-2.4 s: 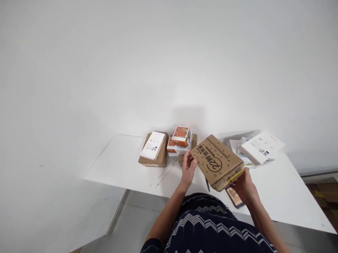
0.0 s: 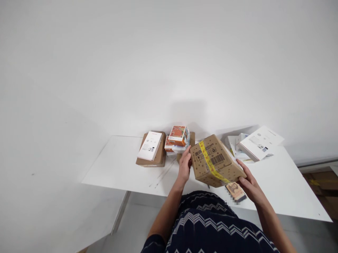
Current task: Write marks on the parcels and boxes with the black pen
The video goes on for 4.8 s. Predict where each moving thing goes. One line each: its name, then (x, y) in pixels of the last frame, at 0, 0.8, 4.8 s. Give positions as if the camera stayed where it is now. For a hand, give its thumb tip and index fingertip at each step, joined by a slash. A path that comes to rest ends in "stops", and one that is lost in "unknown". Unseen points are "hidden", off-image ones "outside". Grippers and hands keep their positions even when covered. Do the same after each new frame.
brown printed cardboard box with yellow tape: (215, 162) (218, 163) (209, 183)
left hand: (189, 154)/(191, 146) (197, 155)/(194, 149) (196, 158)/(200, 160)
right hand: (239, 175)/(236, 160) (248, 166)/(235, 159) (215, 175)/(213, 172)

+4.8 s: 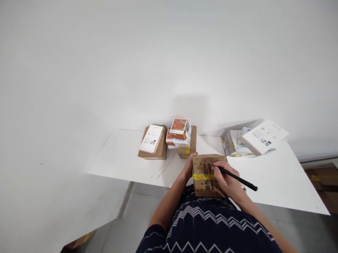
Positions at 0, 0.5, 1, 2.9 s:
right hand: (215, 167)/(213, 165) (214, 168)/(211, 166) (213, 166)/(210, 165) (229, 177)/(230, 172)

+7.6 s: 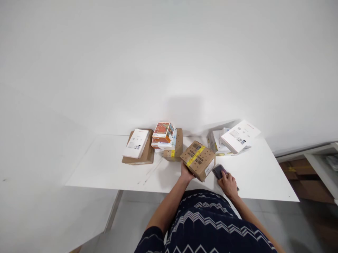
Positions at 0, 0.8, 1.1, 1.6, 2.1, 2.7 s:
brown printed cardboard box with yellow tape: (198, 160) (201, 140) stops
flat white product box: (240, 136) (240, 136) (240, 136) (241, 136) (221, 172) (225, 180)
right hand: (220, 179)/(220, 172) (210, 157)/(210, 151) (239, 158)/(230, 158) (236, 153)/(236, 154) (234, 191)/(226, 186) (230, 178)/(223, 171)

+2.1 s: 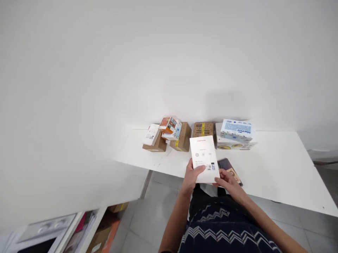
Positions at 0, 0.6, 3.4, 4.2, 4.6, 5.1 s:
flat white product box: (205, 160) (208, 166) (194, 163) (198, 161) (200, 162) (202, 161)
left hand: (205, 166)/(201, 159) (200, 170)/(198, 163) (178, 166)/(174, 159) (179, 165)/(179, 161) (177, 161)/(182, 161) (181, 162)/(184, 158)
right hand: (215, 177)/(212, 173) (212, 165)/(211, 159) (213, 172)/(215, 151) (216, 164)/(215, 151) (216, 164)/(215, 151) (218, 162)/(215, 151)

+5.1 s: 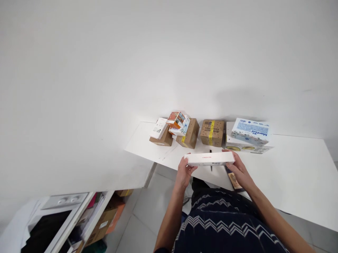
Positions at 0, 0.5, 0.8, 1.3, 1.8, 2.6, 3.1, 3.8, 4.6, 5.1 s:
smartphone with picture case: (235, 179) (235, 179) (235, 179) (233, 171) (230, 172) (216, 173) (218, 174) (215, 175) (222, 173) (242, 164)
flat white product box: (209, 159) (210, 159) (208, 157) (198, 154) (196, 153) (205, 154) (208, 154) (209, 155) (210, 154) (203, 142)
left hand: (187, 158)/(190, 154) (189, 160)/(190, 158) (187, 159)/(187, 158) (183, 161)/(183, 160) (183, 160)/(181, 157) (190, 160)/(189, 156) stops
right hand: (226, 162)/(224, 151) (224, 164)/(224, 153) (229, 161)/(230, 149) (228, 176)/(235, 165) unknown

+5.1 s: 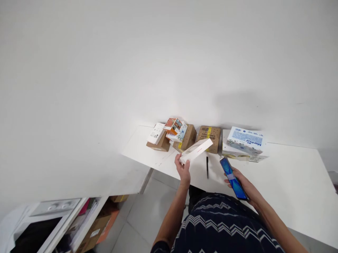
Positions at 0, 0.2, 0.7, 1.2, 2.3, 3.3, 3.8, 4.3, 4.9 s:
smartphone with picture case: (233, 179) (234, 180) (236, 179) (242, 189) stops
flat white product box: (198, 152) (196, 148) (203, 139) (209, 136) stops
blue and white tissue pack: (245, 140) (245, 140) (245, 140) (245, 140) (218, 167) (205, 169) (209, 170) (206, 166) (201, 170)
right hand: (231, 171)/(227, 167) (231, 177)/(231, 170) (233, 183)/(230, 174) (234, 170)/(234, 161) (228, 166)/(217, 166) (220, 169)/(205, 176) (225, 171)/(223, 169) (224, 168)/(219, 161) (215, 170)/(212, 186)

